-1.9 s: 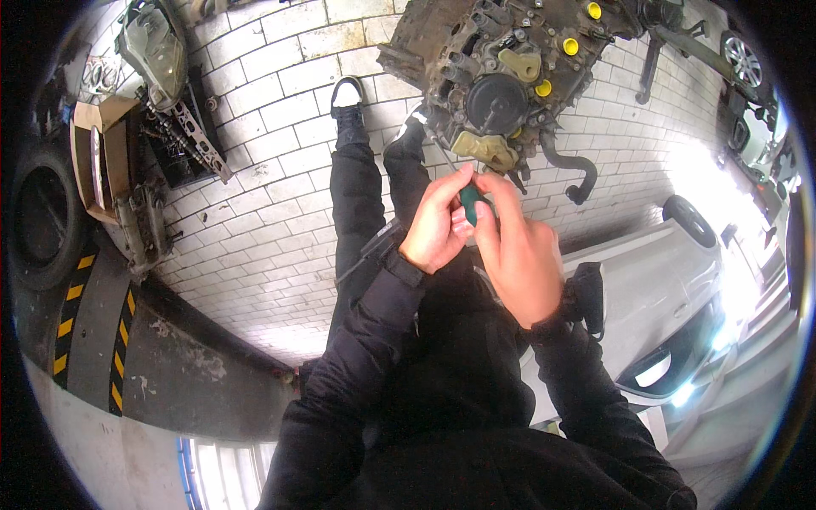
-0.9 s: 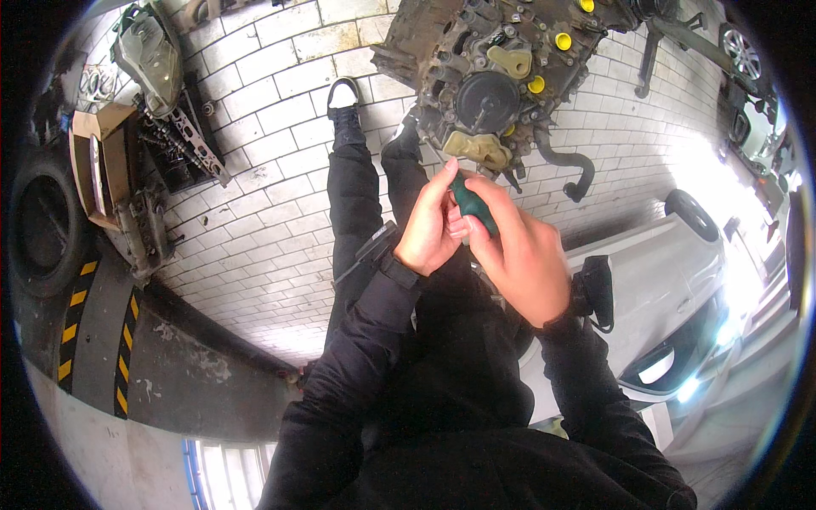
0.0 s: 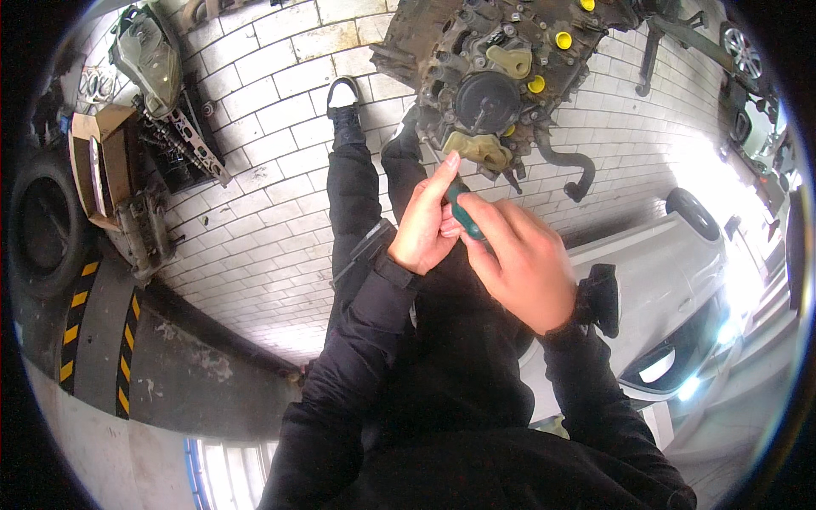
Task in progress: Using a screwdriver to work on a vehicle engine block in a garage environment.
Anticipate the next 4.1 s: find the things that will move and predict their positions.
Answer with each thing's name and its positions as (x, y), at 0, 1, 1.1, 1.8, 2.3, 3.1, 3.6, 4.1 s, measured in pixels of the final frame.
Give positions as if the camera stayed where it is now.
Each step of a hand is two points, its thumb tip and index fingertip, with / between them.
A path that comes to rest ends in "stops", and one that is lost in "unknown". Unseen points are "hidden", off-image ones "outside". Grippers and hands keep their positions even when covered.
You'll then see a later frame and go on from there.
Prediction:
green-handled screwdriver: (459, 200) (463, 199) (464, 200) (548, 139) (554, 133) (553, 117) (556, 119) (552, 126)
left hand: (449, 158)/(465, 185) (458, 167)/(475, 187) (458, 169)/(477, 187) (542, 101)/(547, 139) (545, 96)/(552, 132) (541, 80)/(553, 113) (541, 82)/(553, 111) (540, 89)/(569, 124)
right hand: (470, 237)/(474, 199) (475, 240)/(480, 205) (476, 240)/(482, 205) (565, 173)/(568, 135) (568, 168)/(573, 129) (575, 158)/(587, 144) (581, 158)/(590, 143) (574, 169)/(581, 144)

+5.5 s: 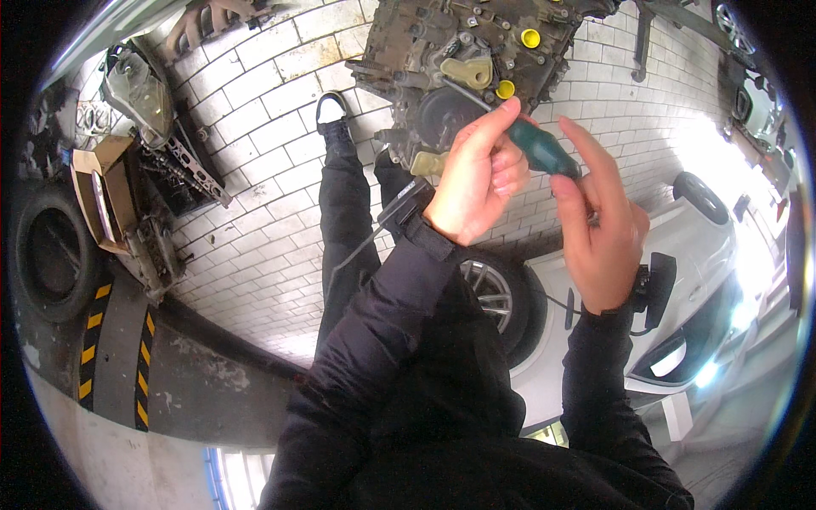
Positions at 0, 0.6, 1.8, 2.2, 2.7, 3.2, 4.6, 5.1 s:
green-handled screwdriver: (524, 134) (561, 98) (551, 93) (548, 97) (672, 229) (683, 372) hidden hidden
left hand: (508, 103)/(525, 129) (540, 61)/(540, 104) (532, 57)/(557, 88) (531, 64)/(552, 93) (456, 158)/(492, 183) (189, 331)/(202, 327) unknown
right hand: (550, 191)/(567, 130) (593, 147)/(608, 113) (578, 140)/(603, 104) (570, 139)/(588, 111) (685, 282)/(697, 257) (678, 393)/(680, 383) unknown

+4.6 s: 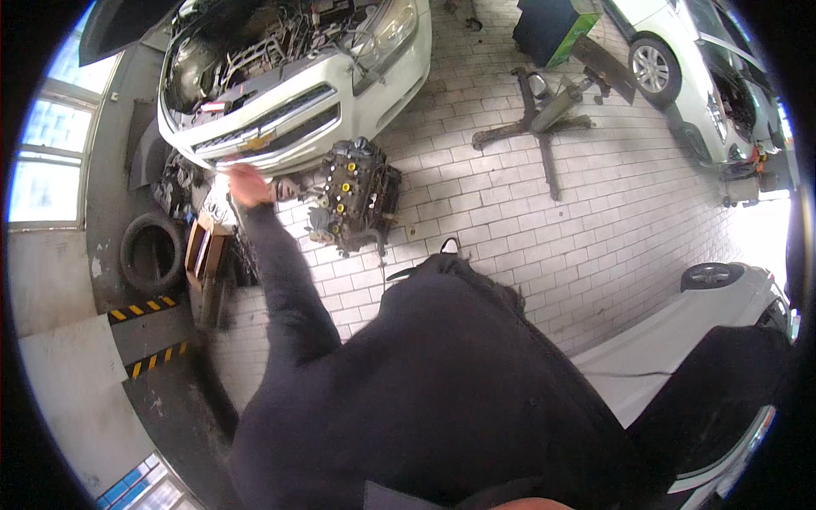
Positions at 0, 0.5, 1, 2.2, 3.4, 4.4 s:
green-handled screwdriver: hidden hidden hidden outside (366, 48) (346, 175)

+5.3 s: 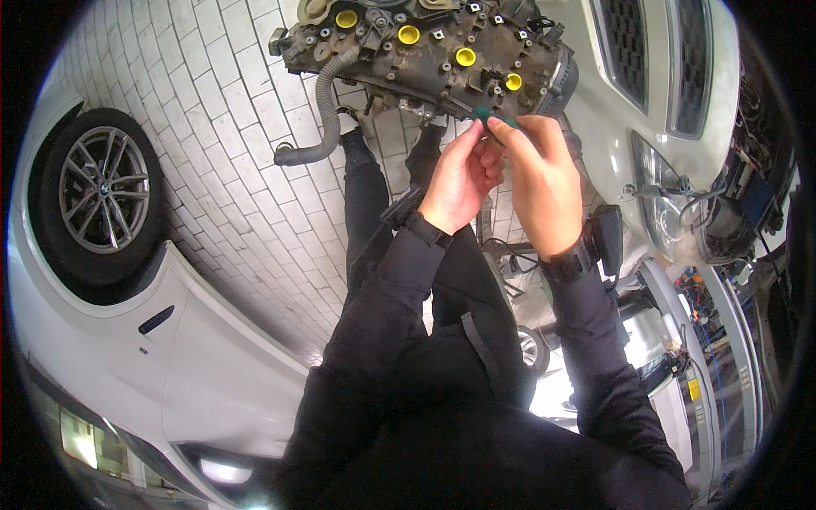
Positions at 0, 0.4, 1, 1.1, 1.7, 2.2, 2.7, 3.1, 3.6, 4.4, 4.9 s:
green-handled screwdriver: (483, 117) (500, 133) (496, 127) (500, 128) (499, 125) (512, 118) (510, 113) (504, 103) (509, 108) (519, 117) (553, 141)
left hand: (474, 123)/(493, 135) (484, 116)/(506, 136) (480, 107)/(499, 120) (484, 108)/(502, 121) (480, 105)/(487, 132) (497, 90)/(514, 115) (496, 86)/(514, 109) (484, 74)/(513, 98) (491, 83)/(515, 100) (500, 91)/(524, 112) (541, 116)/(558, 142)
right hand: (509, 153)/(507, 123) (505, 157)/(522, 123) (509, 158)/(528, 143) (515, 155)/(535, 144) (527, 163)/(535, 125) (523, 153)/(544, 149) (524, 141)/(547, 146) (518, 141)/(536, 119) (520, 137)/(542, 115) (530, 141)/(556, 148) (561, 165)/(581, 174)

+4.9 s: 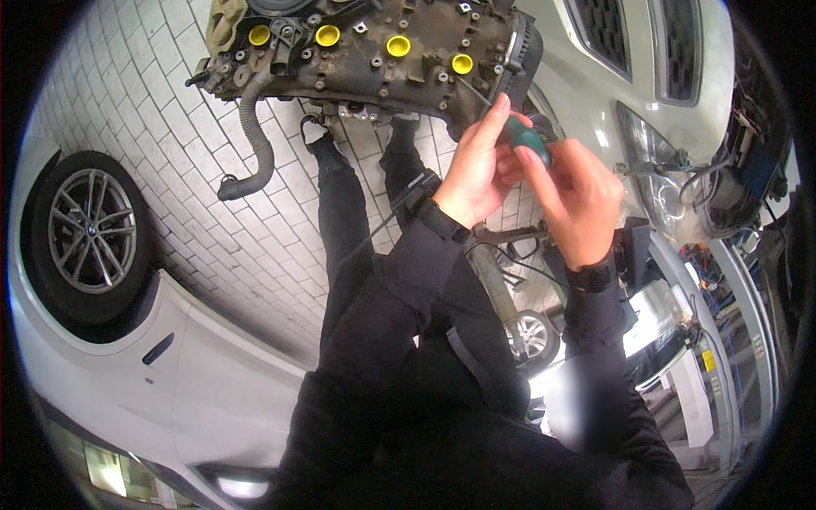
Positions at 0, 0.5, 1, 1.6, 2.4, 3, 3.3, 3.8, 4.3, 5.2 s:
green-handled screwdriver: (514, 127) (514, 134) (514, 117) (512, 115) (497, 165) (499, 155) stops
left hand: (497, 100)/(522, 127) (492, 100)/(518, 126) (493, 91)/(519, 123) (491, 89)/(519, 113) (481, 134)/(500, 162) (480, 125)/(505, 152) (477, 125)/(501, 153) (477, 122)/(496, 144) (485, 117)/(501, 140) (484, 122)/(501, 137)
right hand: (525, 157)/(552, 165) (523, 165)/(545, 159) (536, 131)/(542, 109) (536, 136)/(543, 88) (519, 193)/(524, 173) (519, 186)/(527, 169) (517, 186)/(525, 169) (518, 191)/(517, 149) (526, 172)/(516, 124) (518, 169)/(510, 121)

